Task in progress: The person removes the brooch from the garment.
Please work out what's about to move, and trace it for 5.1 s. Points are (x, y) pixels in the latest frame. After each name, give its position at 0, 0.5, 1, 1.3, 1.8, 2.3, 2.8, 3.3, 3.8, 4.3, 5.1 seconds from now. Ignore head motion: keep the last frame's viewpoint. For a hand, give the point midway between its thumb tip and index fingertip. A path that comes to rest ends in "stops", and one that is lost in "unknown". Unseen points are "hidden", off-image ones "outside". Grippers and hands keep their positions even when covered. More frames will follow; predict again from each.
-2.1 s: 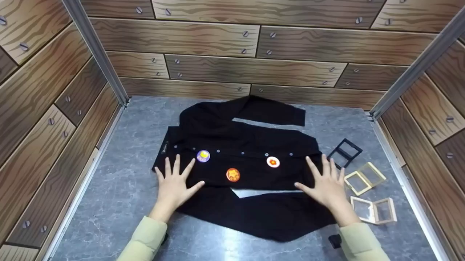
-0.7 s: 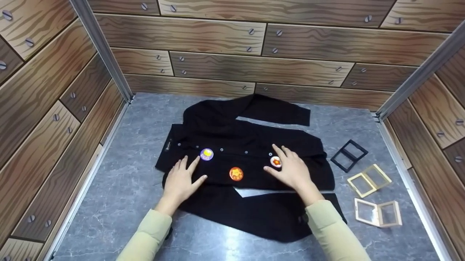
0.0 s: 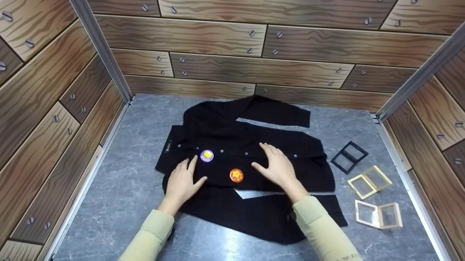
right hand: (263, 156) (250, 158) (243, 160) (239, 161) (232, 162) (225, 164) (221, 165) (219, 162) stops

